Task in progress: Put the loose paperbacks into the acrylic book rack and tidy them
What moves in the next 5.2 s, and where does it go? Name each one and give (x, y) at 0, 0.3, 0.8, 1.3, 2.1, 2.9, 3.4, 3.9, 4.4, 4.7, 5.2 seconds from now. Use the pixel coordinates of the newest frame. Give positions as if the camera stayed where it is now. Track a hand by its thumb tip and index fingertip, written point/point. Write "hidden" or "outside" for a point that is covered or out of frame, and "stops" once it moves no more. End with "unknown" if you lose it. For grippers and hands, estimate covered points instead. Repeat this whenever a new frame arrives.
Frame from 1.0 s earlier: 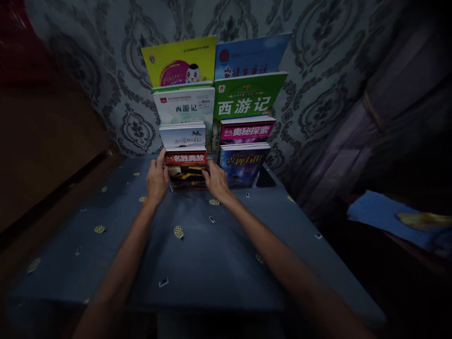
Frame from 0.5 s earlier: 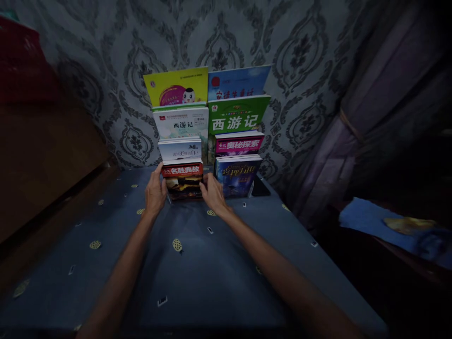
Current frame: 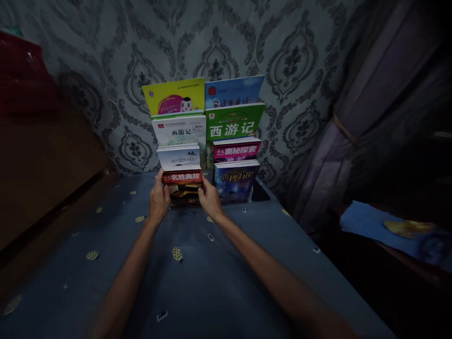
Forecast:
left hand: (166, 185)/(162, 169) (167, 185)/(163, 168) (164, 180)/(165, 169) (166, 181)/(156, 167) (166, 181)/(165, 172) (165, 179)/(165, 170) (164, 181)/(164, 170) (165, 181)/(166, 173) (160, 155)/(160, 147) (162, 159)/(166, 155) (163, 158)/(166, 153)
right hand: (198, 188)/(197, 172) (197, 188)/(199, 172) (193, 180)/(193, 164) (196, 180)/(204, 163) (194, 180)/(197, 170) (195, 176)/(196, 166) (193, 177)/(196, 167) (194, 175)/(197, 167) (194, 157)/(196, 147) (197, 158)/(197, 146) (197, 153)/(196, 145)

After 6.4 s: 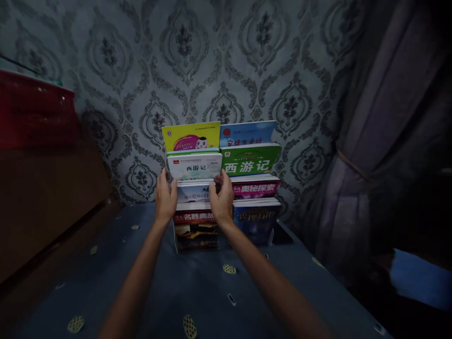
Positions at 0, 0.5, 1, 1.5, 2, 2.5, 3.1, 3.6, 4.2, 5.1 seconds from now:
left hand: (174, 180)/(168, 168) (170, 173)/(173, 164) (170, 172)/(172, 165) (175, 157)/(177, 150) (175, 158)/(176, 151) (197, 153)/(200, 142) (227, 152)/(228, 149) (217, 158)/(214, 144) (166, 140)/(161, 136) (176, 170)/(177, 168)
right hand: (212, 182)/(218, 168) (213, 181)/(216, 167) (213, 181)/(216, 166) (216, 171)/(217, 148) (229, 160)/(222, 146) (247, 154)/(235, 148) (267, 154)/(269, 152) (275, 154)/(278, 138) (225, 134)/(217, 121) (214, 158)/(207, 150)

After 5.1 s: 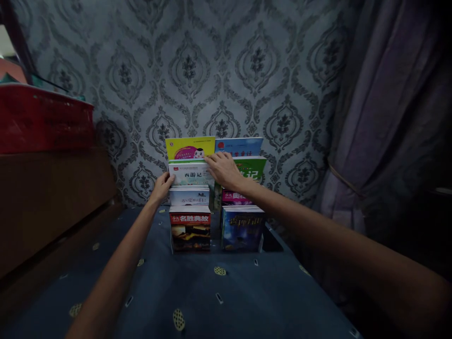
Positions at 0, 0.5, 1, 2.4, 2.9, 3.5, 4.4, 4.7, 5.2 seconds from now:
left hand: (176, 175)/(177, 174) (175, 175)/(176, 174) (171, 198)/(173, 190) (230, 229)/(217, 210) (232, 229)/(222, 210) (232, 217)/(219, 202) (233, 225)/(221, 209) (233, 227)/(222, 210) (198, 229)/(195, 212)
right hand: (209, 166)/(204, 159) (210, 167)/(203, 161) (204, 209)/(211, 193) (260, 219)/(266, 206) (258, 218)/(259, 208) (262, 205)/(260, 199) (265, 210)/(260, 204) (264, 215)/(257, 209) (234, 230)/(227, 217)

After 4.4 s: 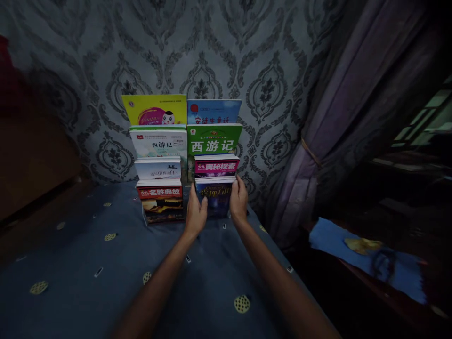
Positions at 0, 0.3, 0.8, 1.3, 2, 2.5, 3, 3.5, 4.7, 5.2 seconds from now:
left hand: (204, 195)/(193, 180) (204, 196)/(195, 181) (165, 201)/(162, 185) (142, 189)/(140, 179) (134, 180)/(136, 169) (139, 188)/(140, 177) (139, 185)/(142, 176) (135, 179)/(141, 169) (137, 175)/(143, 166) (137, 172)/(142, 167)
right hand: (235, 179)/(233, 174) (234, 183)/(229, 179) (201, 199)/(195, 187) (174, 188)/(179, 179) (175, 176)/(179, 169) (172, 181)/(180, 176) (172, 179)/(177, 176) (172, 178)/(178, 174) (172, 176)/(176, 171) (173, 172)/(175, 166)

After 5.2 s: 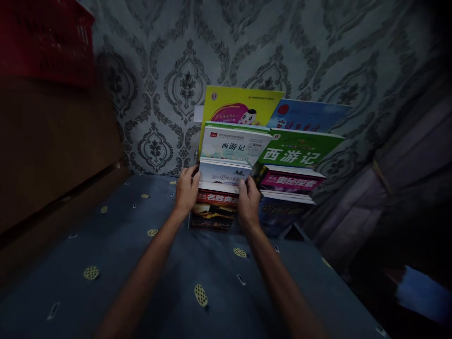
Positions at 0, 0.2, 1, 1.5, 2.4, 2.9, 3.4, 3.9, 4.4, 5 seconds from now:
left hand: (198, 173)/(201, 167) (198, 172)/(202, 168) (199, 198)/(199, 183) (200, 199)/(199, 183) (192, 193)/(191, 178) (235, 226)/(248, 206) (258, 229)/(246, 204) (257, 230)/(249, 205) (256, 231)/(250, 205) (250, 231)/(246, 208)
right hand: (240, 180)/(237, 172) (240, 180)/(238, 171) (241, 194)/(236, 186) (240, 194)/(235, 187) (247, 203)/(240, 192) (288, 235)/(274, 223) (312, 228)/(304, 215) (309, 229)/(296, 214) (306, 230)/(297, 214) (300, 234)/(293, 218)

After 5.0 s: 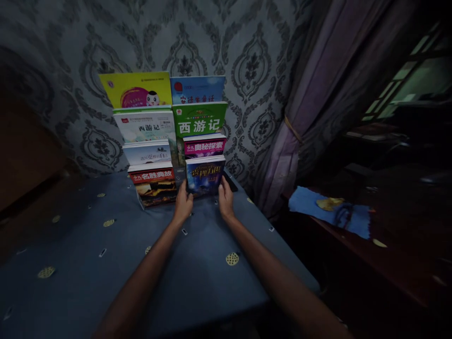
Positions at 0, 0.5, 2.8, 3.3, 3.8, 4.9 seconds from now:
left hand: (191, 194)/(186, 178) (188, 201)/(187, 184) (197, 169)/(181, 151) (194, 170)/(184, 156) (196, 174)/(184, 157) (127, 156)/(126, 149)
right hand: (220, 184)/(220, 174) (222, 188)/(219, 184) (218, 156)/(218, 142) (221, 154)/(220, 150) (222, 155)/(217, 151) (167, 160)/(171, 147)

